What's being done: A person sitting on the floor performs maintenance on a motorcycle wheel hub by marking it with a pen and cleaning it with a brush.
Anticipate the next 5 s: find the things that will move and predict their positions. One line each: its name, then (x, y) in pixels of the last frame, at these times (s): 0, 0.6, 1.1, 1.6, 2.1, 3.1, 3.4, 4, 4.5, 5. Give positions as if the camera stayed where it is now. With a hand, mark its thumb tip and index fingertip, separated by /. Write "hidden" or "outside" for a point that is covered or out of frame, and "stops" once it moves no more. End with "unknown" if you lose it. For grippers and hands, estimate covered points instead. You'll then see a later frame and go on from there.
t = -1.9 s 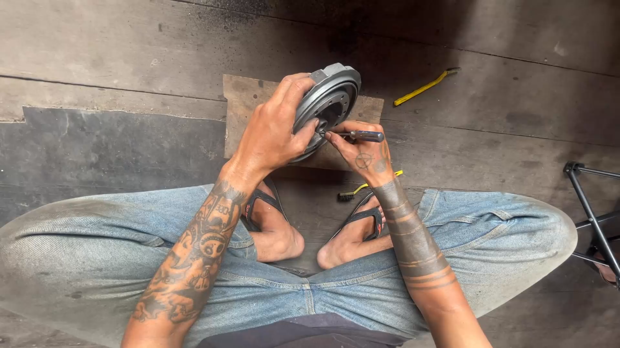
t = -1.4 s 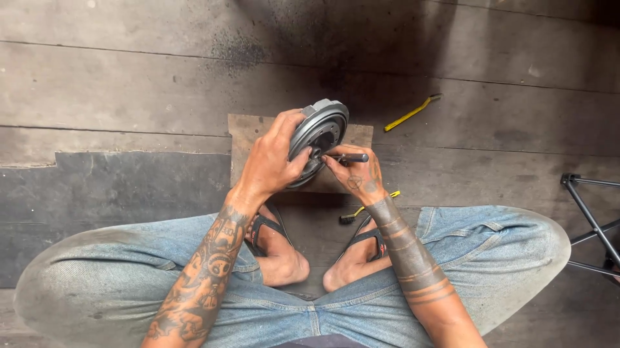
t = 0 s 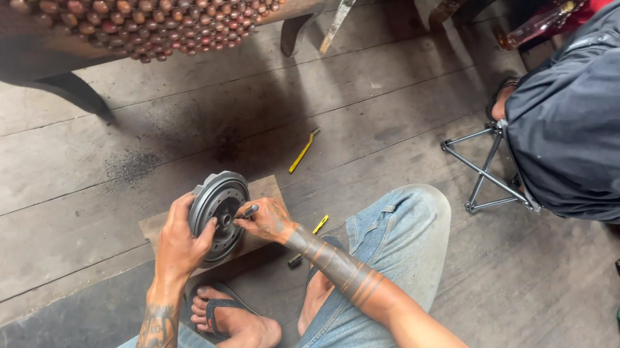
dark pen-like tool with thin metal tip: (247, 213) (248, 210) (247, 212) (246, 212) (244, 212) (243, 204) (242, 204) (241, 201) (245, 215) (246, 206)

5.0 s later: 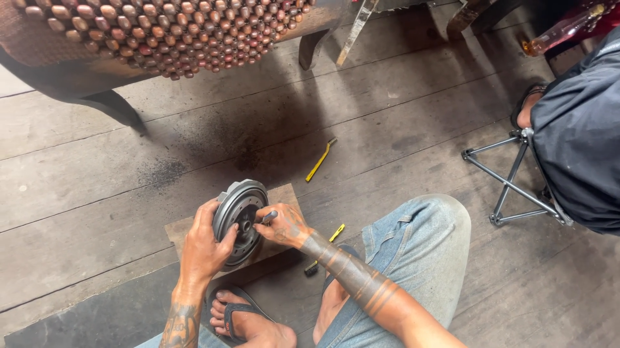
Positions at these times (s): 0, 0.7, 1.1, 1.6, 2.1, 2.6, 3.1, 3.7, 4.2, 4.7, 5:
round gray metal wheel hub: (240, 223) (240, 227) (240, 227) (241, 226) (241, 225) (241, 226) (241, 225) (249, 223) (250, 224) stops
dark pen-like tool with thin metal tip: (266, 217) (267, 219) (266, 219) (267, 217) (266, 218) (265, 219) (267, 220) (276, 222) (290, 214) (292, 224) (293, 229)
left hand: (233, 230)/(219, 203) (236, 230)/(222, 207) (237, 230)/(222, 206) (237, 231)/(222, 208) (236, 229)/(223, 206) (235, 230)/(222, 207) (237, 230)/(223, 206) (245, 231)/(231, 207) (246, 235)/(234, 210) stops
right hand: (258, 227)/(257, 223) (256, 229)/(259, 229) (255, 232)/(259, 231) (255, 228)/(260, 228) (256, 230)/(259, 228) (256, 228)/(259, 227) (256, 230)/(259, 229) (265, 234)/(266, 231) (272, 232)/(276, 232) (273, 239)/(277, 238) (275, 242)/(277, 242)

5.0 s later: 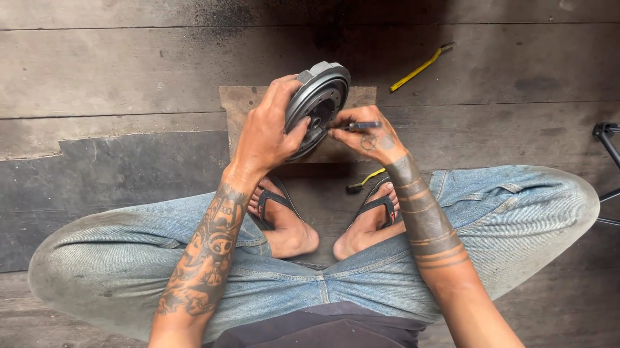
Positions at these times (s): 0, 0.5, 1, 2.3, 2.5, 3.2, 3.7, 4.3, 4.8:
dark pen-like tool with thin metal tip: (357, 126) (374, 114) (373, 113) (350, 129) (349, 130) (349, 133) (352, 126) (359, 117) (347, 132)
right hand: (331, 134)/(333, 133) (344, 117)/(340, 109) (347, 114)/(342, 112) (334, 120)/(326, 118) (334, 119)/(325, 118) (333, 118)/(326, 118) (335, 119)/(326, 117) (339, 116)/(333, 116) (333, 117)/(323, 116)

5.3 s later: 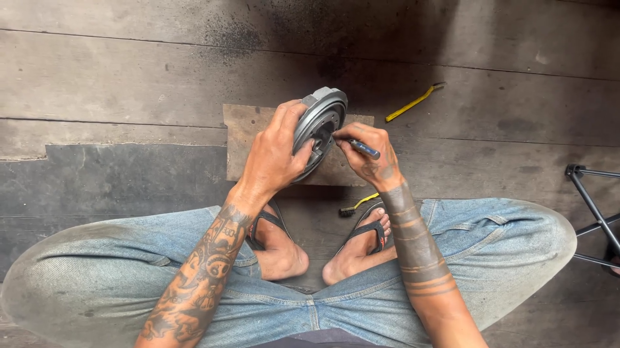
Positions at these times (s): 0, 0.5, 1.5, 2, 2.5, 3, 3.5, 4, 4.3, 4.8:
dark pen-like tool with thin metal tip: (358, 145) (353, 144) (366, 147) (372, 147) (371, 148) (364, 147) (371, 147) (369, 147) (365, 145) (358, 148)
right hand: (343, 141)/(334, 141) (339, 138)/(329, 134) (344, 142)/(341, 141) (348, 140)/(344, 140) (349, 143)/(348, 146) (344, 146)/(343, 148) (348, 142)/(346, 145) (347, 141)/(346, 142) (343, 142)/(341, 145) (338, 141)/(338, 141)

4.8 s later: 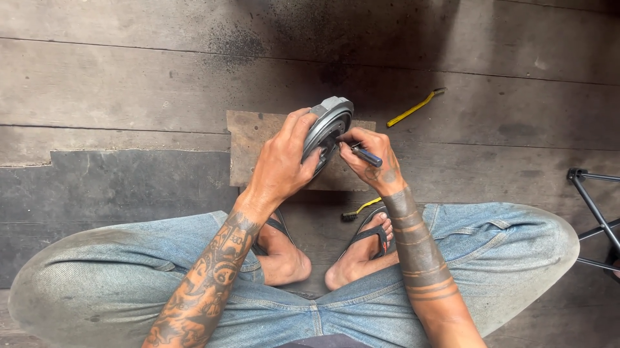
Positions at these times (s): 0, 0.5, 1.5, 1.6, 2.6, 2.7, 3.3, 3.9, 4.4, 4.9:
dark pen-like tool with thin metal tip: (361, 153) (355, 158) (356, 155) (354, 158) (358, 155) (361, 156) (359, 152) (372, 142) (357, 152) (363, 146)

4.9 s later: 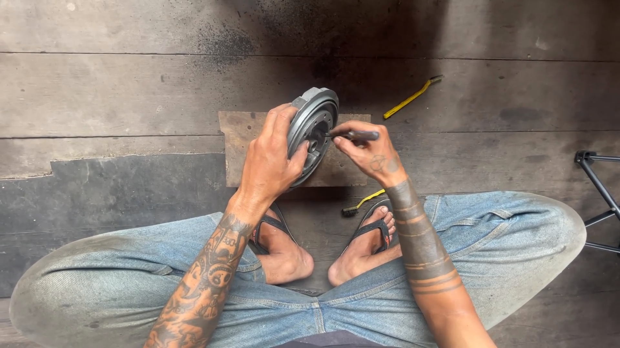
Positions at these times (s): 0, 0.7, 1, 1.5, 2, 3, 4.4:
dark pen-like tool with thin metal tip: (355, 135) (352, 144) (351, 146) (342, 150) (336, 152) (339, 149) (340, 149)
left hand: (304, 145)/(299, 110) (305, 145)/(300, 110) (304, 146)/(297, 111) (297, 142)/(288, 109) (297, 141)/(284, 106) (298, 135)/(289, 109) (291, 137)/(286, 108)
right hand: (336, 138)/(334, 135) (339, 145)/(332, 138) (339, 145)/(331, 139) (333, 149)/(327, 142) (329, 150)/(325, 140) (324, 153)/(317, 144) (328, 148)/(325, 148)

